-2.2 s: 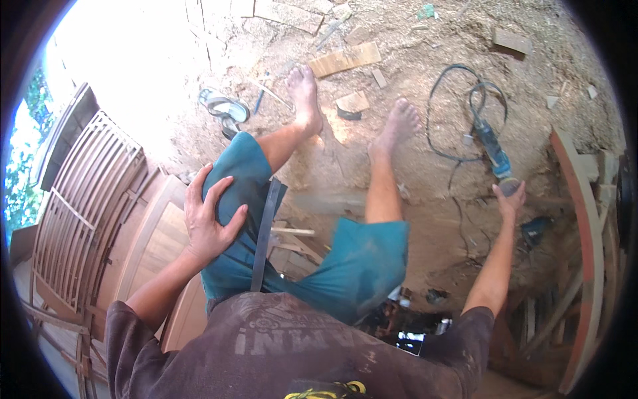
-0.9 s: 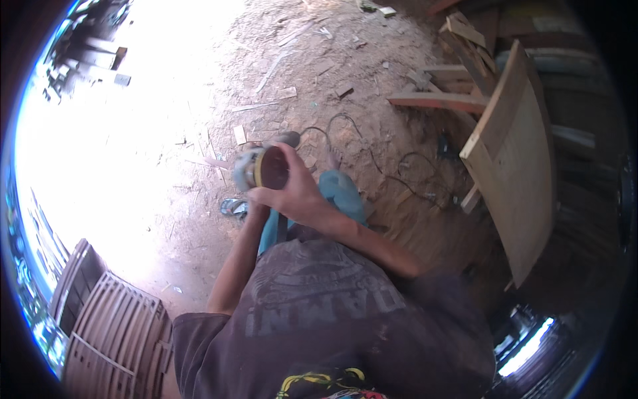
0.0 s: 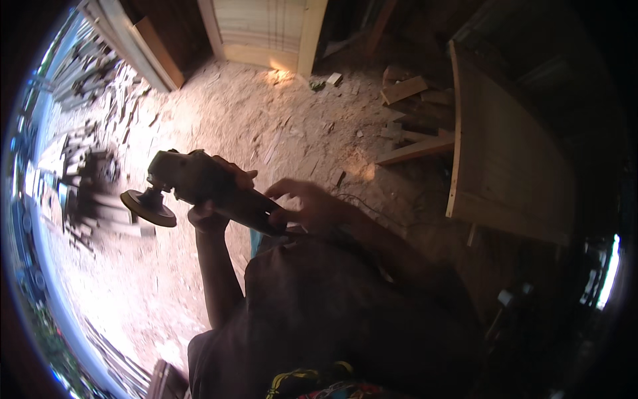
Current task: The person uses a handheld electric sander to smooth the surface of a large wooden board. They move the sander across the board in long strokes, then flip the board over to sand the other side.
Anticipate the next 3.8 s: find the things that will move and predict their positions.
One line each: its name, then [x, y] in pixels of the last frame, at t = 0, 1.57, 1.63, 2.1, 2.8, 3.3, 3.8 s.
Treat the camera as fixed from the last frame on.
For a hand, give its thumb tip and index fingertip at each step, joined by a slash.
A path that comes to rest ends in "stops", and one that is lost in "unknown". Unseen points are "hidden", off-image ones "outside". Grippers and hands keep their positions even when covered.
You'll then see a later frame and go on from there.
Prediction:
teal corded electric disc sander: [204, 187] [432, 155] [430, 160] [405, 165] [388, 114] [414, 124] [418, 144]
small flat wooden offcut: [404, 90] [416, 62] [418, 63] [431, 81] [450, 96] [460, 91] hidden
left hand: [208, 208]/[226, 162] [380, 74]/[381, 79] [390, 67]/[391, 72] [410, 75]/[415, 80] [434, 106]/[440, 105] [415, 112]/[435, 116] [420, 115]/[438, 113]
right hand: [274, 212]/[276, 195] [430, 145]/[427, 150] [428, 150]/[424, 154] [407, 157]/[402, 162] [390, 103]/[382, 112] [415, 111]/[406, 120] [422, 133]/[412, 140]

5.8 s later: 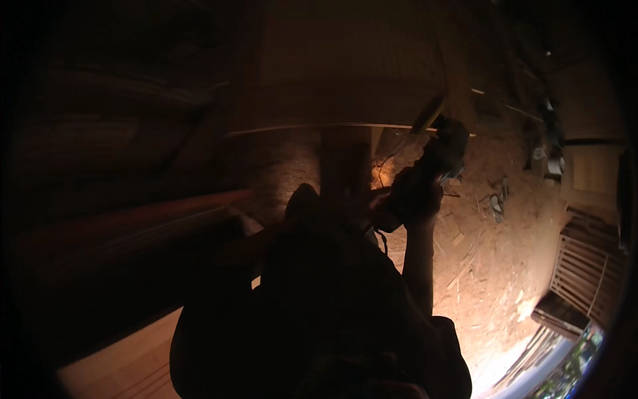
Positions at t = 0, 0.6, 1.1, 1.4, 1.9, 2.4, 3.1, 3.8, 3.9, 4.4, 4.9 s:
teal corded electric disc sander: [425, 172] [345, 143] [312, 164] [304, 161] [303, 152] [281, 149] [295, 138] [388, 198] [363, 179] [292, 138] [326, 135]
left hand: [376, 197]/[375, 168] [340, 209]/[348, 183] [293, 230]/[311, 218] [275, 208]/[284, 198] [231, 232]/[237, 228] [231, 206]/[237, 202] [237, 187]/[245, 183] [275, 220]/[282, 211] [260, 224]/[264, 216] [249, 234]/[251, 228] [254, 212]/[258, 216]
right hand: [424, 176]/[412, 172] [354, 140]/[342, 142] [324, 158]/[312, 150] [290, 158]/[307, 150] [289, 156]/[311, 138] [267, 155]/[287, 135] [281, 136]/[299, 120] [382, 183]/[385, 178] [356, 165]/[361, 161] [277, 139]/[289, 126] [312, 132]/[328, 117]

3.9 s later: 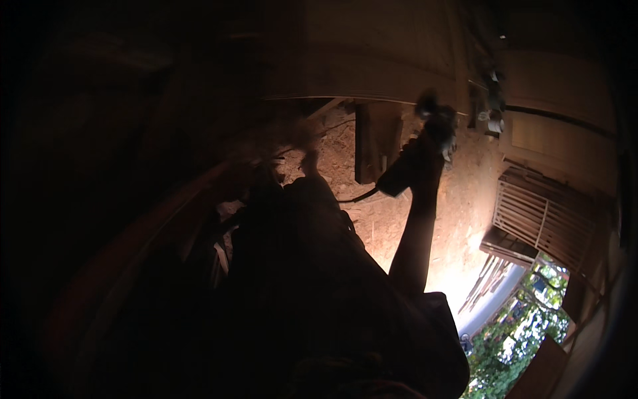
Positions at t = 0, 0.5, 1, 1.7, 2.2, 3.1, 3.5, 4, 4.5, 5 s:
teal corded electric disc sander: [420, 150] [328, 101] [366, 103] [394, 104] [392, 115] [369, 115] [359, 90] [407, 156] [403, 168] [367, 139]
left hand: [269, 196]/[268, 187] [247, 210]/[245, 203] [263, 184]/[262, 187] [277, 180]/[275, 185] [265, 189]/[273, 190] [264, 185]/[268, 189] [269, 181]/[266, 180] [295, 127]/[293, 99] [286, 128]/[290, 90] [252, 175]/[253, 166]
right hand: [417, 138]/[414, 134] [312, 101]/[321, 88] [353, 99]/[366, 85] [376, 99]/[385, 92] [374, 112]/[386, 106] [347, 108]/[360, 97] [345, 86]/[361, 78] [405, 145]/[402, 147] [401, 159]/[400, 158] [352, 136]/[365, 127]

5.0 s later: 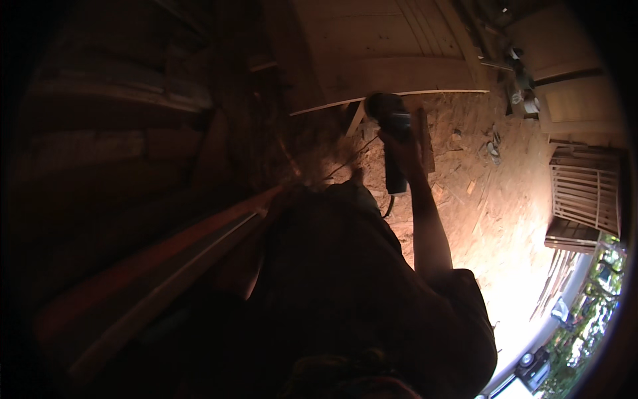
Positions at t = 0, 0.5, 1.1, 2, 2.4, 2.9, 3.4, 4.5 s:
teal corded electric disc sander: [396, 137] [346, 128] [391, 117] [376, 88] [426, 88] [481, 120] [422, 116] [479, 116]
left hand: [299, 193]/[300, 185] [307, 203]/[310, 205] [319, 186]/[316, 184] [324, 181]/[323, 182] [348, 171]/[346, 172] [372, 177]/[365, 182] [379, 166]/[372, 170] [418, 150]/[411, 150]
right hand: [380, 135]/[393, 126] [328, 131]/[345, 114] [379, 117]/[393, 107] [349, 91]/[363, 81] [412, 88]/[424, 82] [478, 109]/[478, 113] [412, 118]/[417, 109] [470, 113]/[478, 110]

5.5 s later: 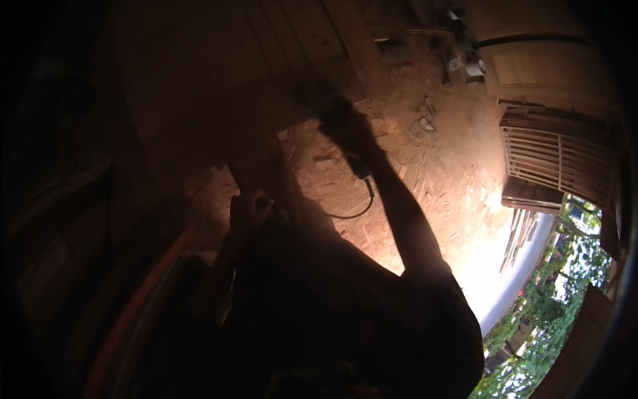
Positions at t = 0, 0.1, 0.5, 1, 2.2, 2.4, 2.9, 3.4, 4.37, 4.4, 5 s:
teal corded electric disc sander: [340, 123] [298, 125] [404, 104] [386, 97] [340, 123] [389, 118] [325, 114] [396, 103] [288, 112] [290, 110] [394, 122]
left hand: [272, 202]/[265, 198] [272, 201]/[266, 198] [277, 196]/[268, 194] [275, 197]/[268, 196] [273, 192]/[263, 190] [275, 192]/[264, 188] [267, 192]/[258, 187] [269, 187]/[259, 182] [262, 187]/[253, 181] [265, 188]/[255, 182] [264, 204]/[256, 202]
right hand: [325, 125]/[338, 106] [300, 135]/[310, 110] [384, 107]/[392, 100] [363, 97]/[374, 86] [327, 132]/[338, 111] [374, 120]/[388, 107] [321, 125]/[333, 105] [376, 102]/[388, 91] [287, 110]/[296, 98] [292, 107]/[300, 96] [388, 107]/[385, 108]

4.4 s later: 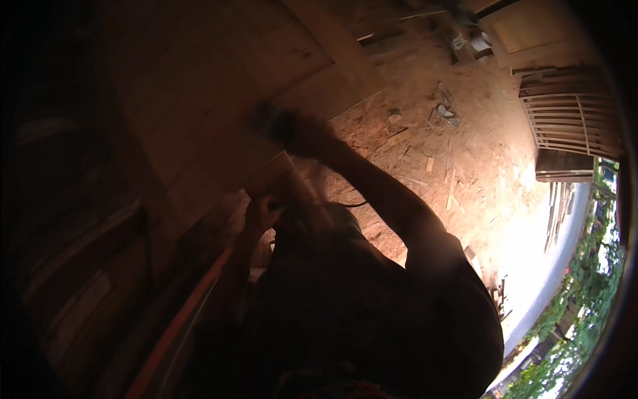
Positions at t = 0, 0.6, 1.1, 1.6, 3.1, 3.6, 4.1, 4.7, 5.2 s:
teal corded electric disc sander: [289, 131] [393, 120] [330, 161] [315, 188] [286, 174] [351, 131] [360, 121] [218, 186] [293, 140]
left hand: [284, 207]/[274, 203] [284, 223]/[277, 222] [282, 246]/[279, 242] [275, 246]/[272, 242] [280, 252]/[278, 247] [289, 241]/[288, 237] [285, 245]/[282, 239] [272, 260]/[268, 256] [279, 241]/[277, 237]
right hand: [290, 128]/[296, 115] [382, 106]/[381, 107] [317, 154]/[322, 150] [298, 183]/[305, 174] [275, 190]/[284, 158] [334, 140]/[346, 124] [345, 122]/[352, 118] [215, 199]/[217, 172] [283, 155]/[294, 125]

